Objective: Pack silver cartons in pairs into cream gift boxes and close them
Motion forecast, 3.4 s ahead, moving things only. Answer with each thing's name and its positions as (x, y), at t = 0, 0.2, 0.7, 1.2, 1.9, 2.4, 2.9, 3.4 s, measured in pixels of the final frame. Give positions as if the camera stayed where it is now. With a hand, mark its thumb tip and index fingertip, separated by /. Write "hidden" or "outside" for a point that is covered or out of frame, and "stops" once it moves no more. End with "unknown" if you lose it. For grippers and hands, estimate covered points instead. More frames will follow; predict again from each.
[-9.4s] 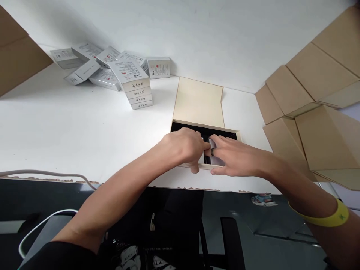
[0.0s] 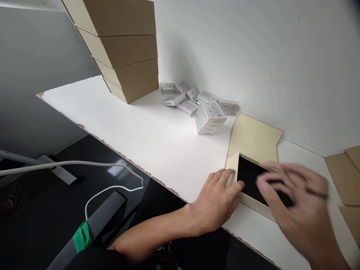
silver carton: (212, 113) (212, 113) (236, 137) (268, 170) (238, 167) (239, 174) (233, 168) (238, 176)
silver carton: (211, 123) (211, 123) (211, 123) (211, 123) (211, 123) (211, 123) (208, 118) (281, 174)
left hand: (237, 195)/(242, 188) (236, 205)/(242, 188) (218, 213)/(217, 199) (219, 206)/(221, 195) (233, 186)/(233, 166) (245, 198)/(253, 167) (240, 193)/(245, 178) (240, 197)/(251, 192)
right hand: (260, 181)/(272, 168) (210, 131)/(232, 115) unknown

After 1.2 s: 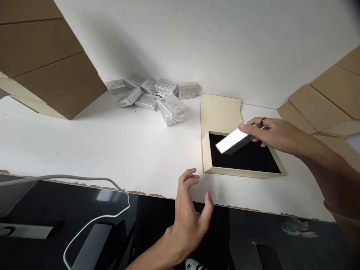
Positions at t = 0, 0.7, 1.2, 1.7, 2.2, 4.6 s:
silver carton: (236, 140) (214, 147) (215, 153) (210, 149) (215, 155) hidden
silver carton: (172, 106) (172, 106) (172, 106) (170, 109) (246, 140) (212, 161)
silver carton: (174, 118) (174, 118) (174, 118) (174, 118) (174, 118) (254, 159)
left hand: (203, 193)/(200, 182) (210, 168)/(203, 150) (225, 173)/(224, 142) (221, 170)/(222, 154) (222, 173)/(229, 165) (227, 178)/(222, 146)
right hand: (238, 124)/(246, 136) (216, 147)/(217, 141) (218, 119)/(218, 122) (169, 119)/(168, 98) (225, 138)/(245, 116) (261, 169)/(257, 142)

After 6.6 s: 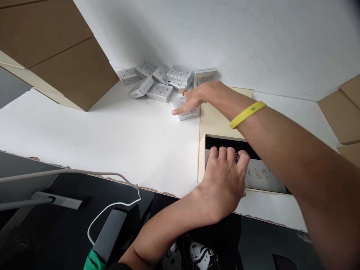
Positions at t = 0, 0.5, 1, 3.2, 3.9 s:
silver carton: (222, 163) (223, 163) (218, 164) (226, 173) (226, 173)
silver carton: hidden (181, 110) (271, 169) (274, 178) (274, 178)
left hand: (244, 189)/(237, 157) (242, 190)/(236, 160) (242, 197)/(239, 146) (219, 198)/(207, 157) (212, 194)/(204, 150)

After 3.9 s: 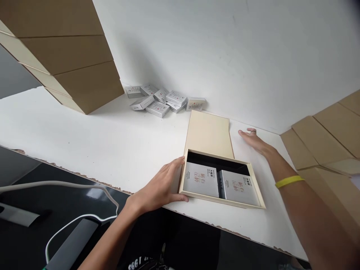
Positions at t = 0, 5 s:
left hand: (190, 202)/(188, 161) (197, 258)/(200, 246)
right hand: (239, 128)/(246, 127) (188, 117)/(194, 110)

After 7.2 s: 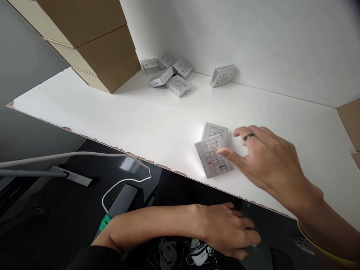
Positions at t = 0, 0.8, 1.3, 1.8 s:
pair of silver cartons: (214, 151) (213, 138) (198, 105) (204, 109)
left hand: (251, 264)/(256, 243) (283, 245)/(288, 256) (277, 178)/(283, 179) (283, 180)/(287, 175)
right hand: (213, 152)/(230, 135) (212, 154)/(207, 129) (201, 120)/(195, 95) (210, 84)/(226, 65)

